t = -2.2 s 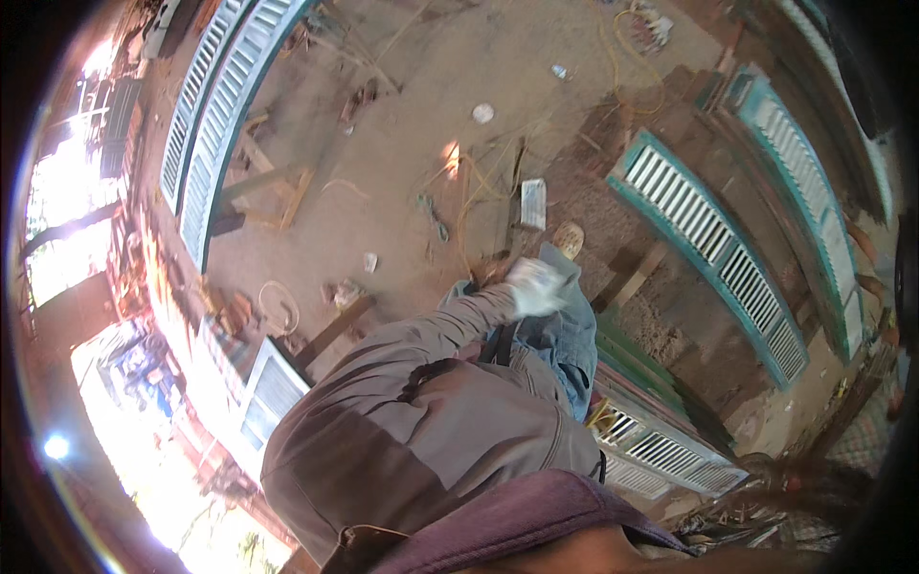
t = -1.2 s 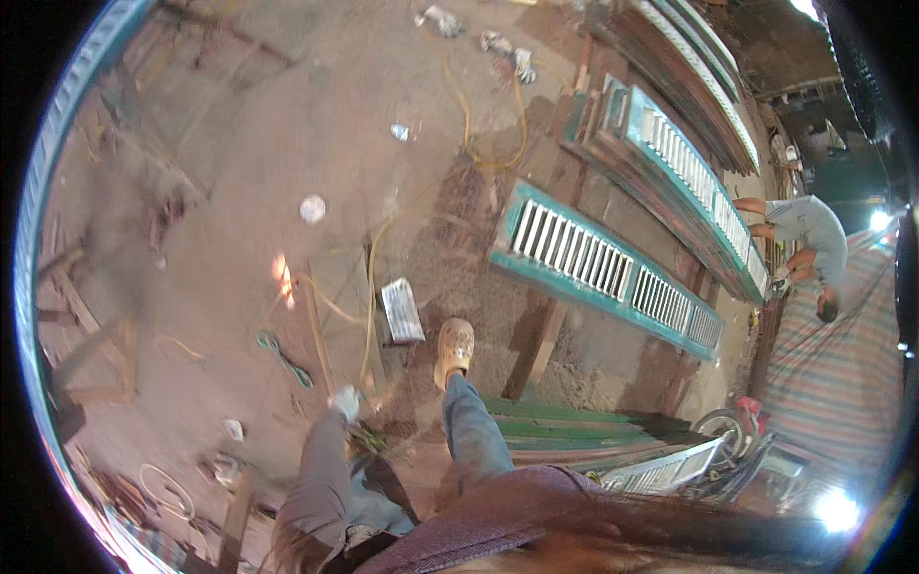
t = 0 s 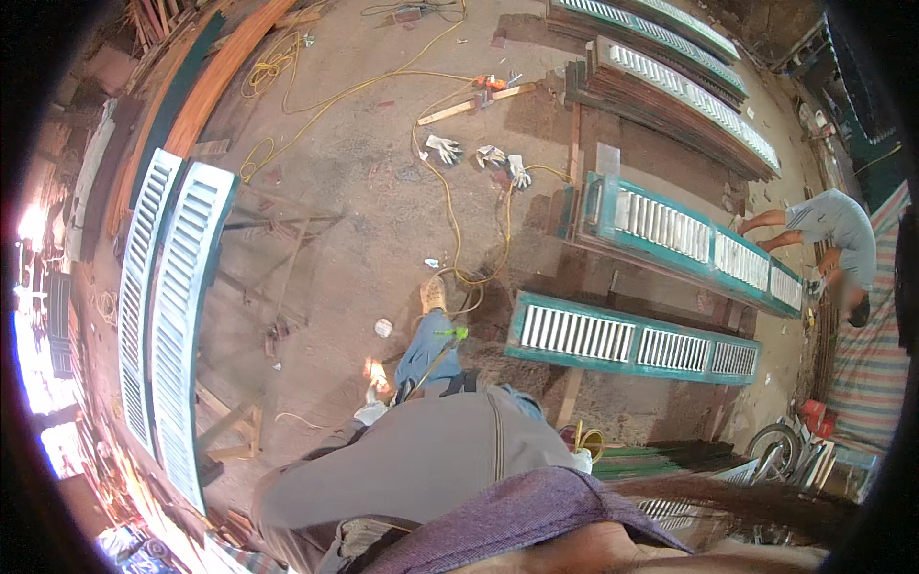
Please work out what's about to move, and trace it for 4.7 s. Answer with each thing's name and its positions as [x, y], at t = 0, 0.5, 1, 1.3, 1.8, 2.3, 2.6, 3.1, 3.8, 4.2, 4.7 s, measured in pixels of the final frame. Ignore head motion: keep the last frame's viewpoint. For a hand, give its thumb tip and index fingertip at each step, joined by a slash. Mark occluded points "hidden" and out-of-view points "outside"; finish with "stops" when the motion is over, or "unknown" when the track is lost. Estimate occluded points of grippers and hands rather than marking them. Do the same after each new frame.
green air blow gun: [454, 333] [393, 269] [566, 111] outside outside [582, 16] [576, 50] [622, 62] [709, 103] [743, 124] [738, 131]
red can of yellow putty: [584, 442] [575, 382] [617, 311] [666, 266] hidden hidden hidden [709, 259] hidden hidden [796, 242]
yellow-handled putty knife: [579, 439] [575, 377] [625, 292] [672, 242] hidden hidden hidden hidden hidden hidden [806, 227]
left hand: [390, 404]/[379, 397] [419, 272]/[411, 275] [503, 101]/[504, 105] [575, 28]/[570, 26] outside [595, 17]/[587, 21] [585, 45]/[573, 44] [644, 59]/[628, 62] [729, 94]/[717, 90] [762, 113]/[750, 108] [764, 121]/[754, 120]
right hand: [583, 449]/[586, 450] [553, 385]/[555, 389] [607, 298]/[606, 306] [661, 248]/[661, 255] [624, 232]/[624, 242] [660, 178]/[660, 189] [669, 189]/[667, 200] [717, 228]/[713, 239] unknown

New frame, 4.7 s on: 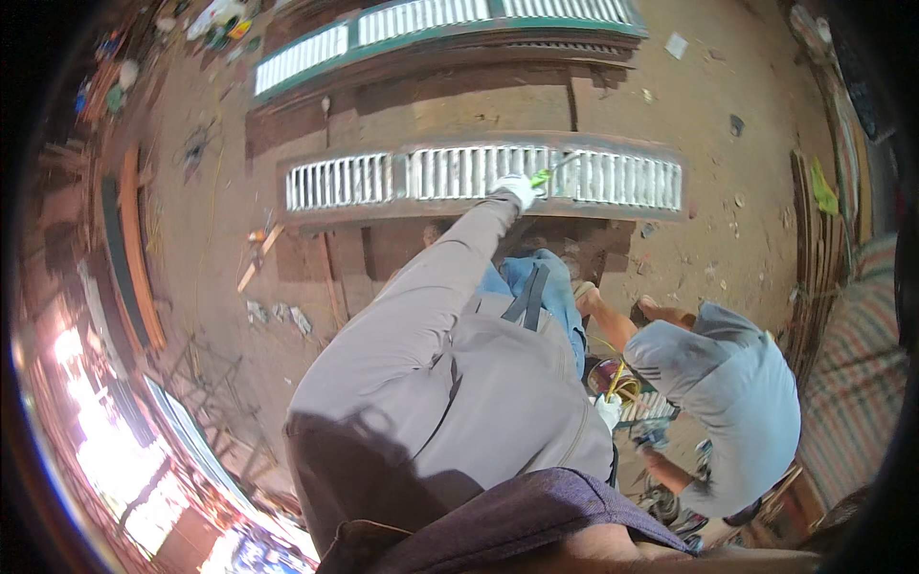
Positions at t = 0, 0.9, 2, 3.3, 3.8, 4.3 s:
green air blow gun: [540, 178] [317, 305] [357, 275] [357, 275] [357, 275] hidden
red can of yellow putty: [610, 379] [547, 332] [415, 208] [405, 193] stops
yellow-handled putty knife: [615, 383] [573, 338] [506, 173] [515, 191] [497, 180] [505, 170]
wooden stir stick: hidden hidden [407, 189] [404, 208] [396, 208] [396, 208]
left hand: [550, 194]/[532, 192] [309, 312]/[289, 312] [420, 208]/[410, 209] [426, 193]/[420, 205] [467, 220]/[462, 235] [453, 221]/[459, 229]
right hand: [605, 396]/[610, 397] [566, 357]/[573, 351] [511, 164]/[501, 153] [506, 182]/[499, 171] [492, 172]/[477, 175] [505, 168]/[491, 167]

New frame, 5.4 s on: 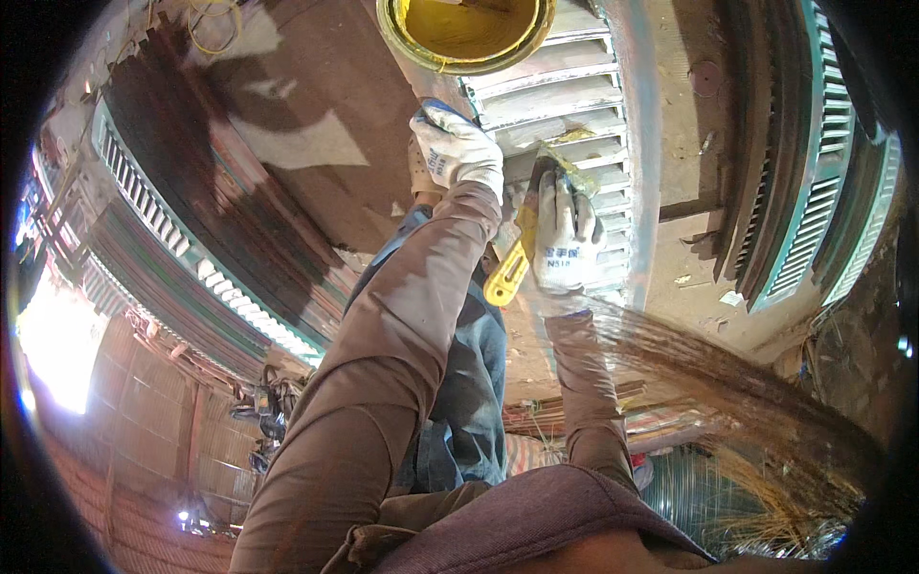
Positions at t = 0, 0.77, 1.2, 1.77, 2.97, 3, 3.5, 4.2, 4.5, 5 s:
yellow-handled putty knife: [531, 222] [547, 202] [529, 245] [602, 206] [603, 237] [595, 238] [602, 205] [617, 207] [616, 210] [635, 198]
right hand: [542, 217]/[549, 187] [559, 202]/[570, 162] [544, 228]/[544, 194] [613, 189]/[597, 162] [610, 210]/[607, 192] [599, 213]/[595, 197] [596, 186]/[592, 178] [612, 190]/[601, 177] [608, 193]/[603, 183] [635, 181]/[634, 167]

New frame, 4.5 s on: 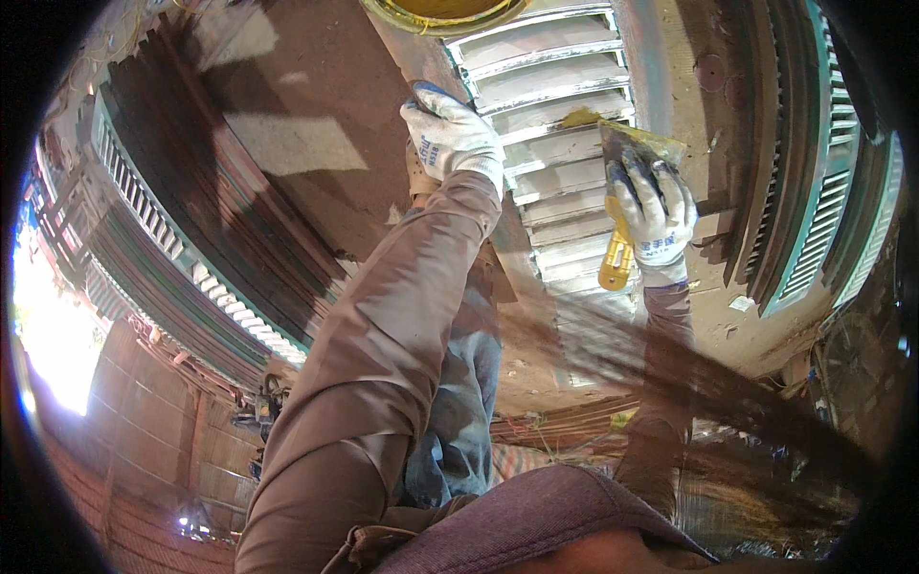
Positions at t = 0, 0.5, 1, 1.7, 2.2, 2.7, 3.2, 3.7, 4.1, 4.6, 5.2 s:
red can of yellow putty: [447, 10] [447, 10] [447, 10] [447, 10] [447, 10] [447, 10] [447, 10] [447, 10] [447, 10] [447, 10] outside
yellow-handled putty knife: [626, 205] [645, 192] [619, 196] [616, 194] [634, 203] [657, 257] [653, 306] [602, 327] [600, 345] [560, 343] [501, 384]
left hand: [417, 89]/[417, 105] [425, 91]/[419, 94] [423, 92]/[427, 99] [437, 93]/[434, 100] [421, 98]/[414, 105] [418, 89]/[422, 101] [520, 191]/[501, 148] [601, 182]/[604, 125] [610, 180]/[632, 133] [476, 240]/[506, 200] outside
right hand: [617, 187]/[612, 175] [645, 175]/[643, 159] [623, 179]/[611, 160] [630, 169]/[614, 147] [637, 178]/[627, 157] [635, 245]/[634, 223] [645, 306]/[652, 285] [602, 337]/[606, 309] [603, 350]/[593, 332] [559, 344]/[549, 325] [491, 385]/[494, 376]

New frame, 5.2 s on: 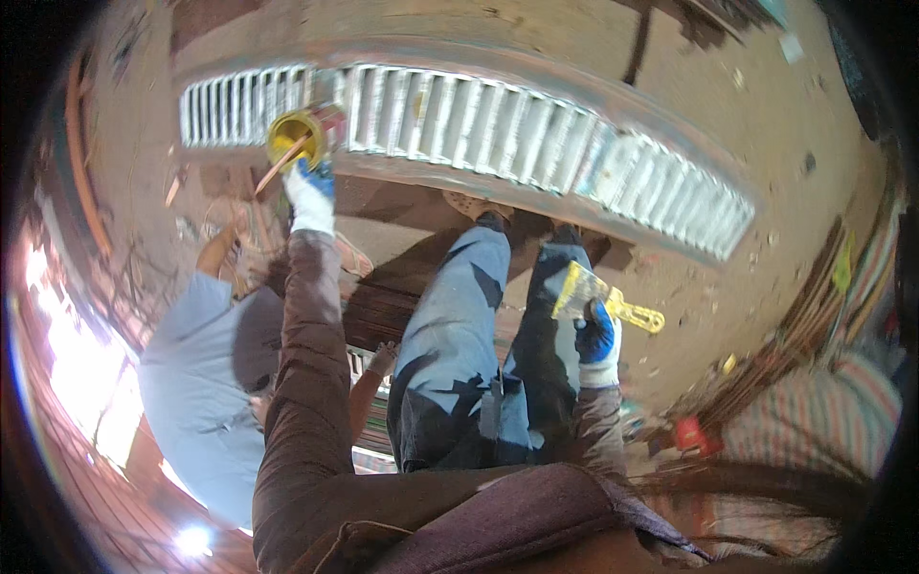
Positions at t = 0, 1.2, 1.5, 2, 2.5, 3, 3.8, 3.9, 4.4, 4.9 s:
red can of yellow putty: [306, 138] [553, 173] stops
yellow-handled putty knife: [606, 298] [637, 318] [616, 312] [613, 282] [589, 227] [665, 267] [732, 238] [736, 250] [749, 240] [762, 230]
wooden stir stick: [280, 164] [508, 145] [554, 182] [533, 190] [545, 237] [530, 184] [561, 225] stops
left hand: [294, 156]/[290, 148] [496, 143]/[463, 120] [530, 164]/[523, 152] [492, 168]/[488, 160] [510, 214]/[506, 192] [522, 183]/[474, 174] [689, 348]/[688, 333] stops
right hand: [595, 304]/[595, 295] [633, 315]/[623, 303] [606, 314]/[601, 295] [598, 278]/[605, 256] [570, 221]/[578, 203] [655, 273]/[657, 254] [735, 238]/[735, 223] [739, 241]/[739, 227] [752, 230]/[748, 215] [762, 222]/[762, 208]

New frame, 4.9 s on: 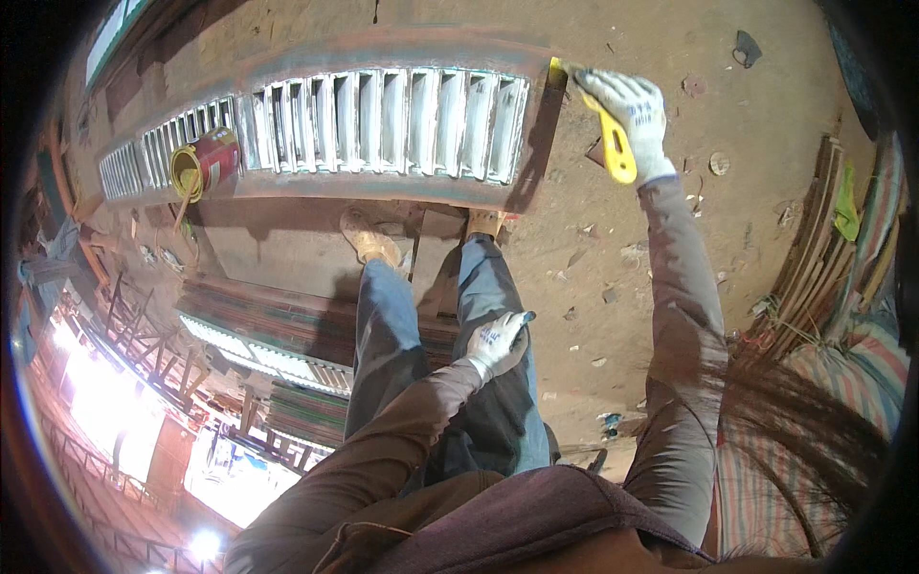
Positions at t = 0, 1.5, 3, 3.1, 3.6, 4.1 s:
yellow-handled putty knife: [602, 118] [571, 221] [570, 237] [568, 227] [552, 205] [601, 139]
left hand: [523, 332]/[522, 316] [514, 342]/[517, 328] [512, 351]/[514, 334] [512, 352]/[514, 335] [511, 345]/[514, 331] [516, 344]/[517, 329]
right hand: [599, 105]/[580, 79] [564, 204]/[554, 180] [565, 230]/[551, 210] [568, 206]/[556, 182] [550, 188]/[540, 168] [591, 122]/[576, 96]

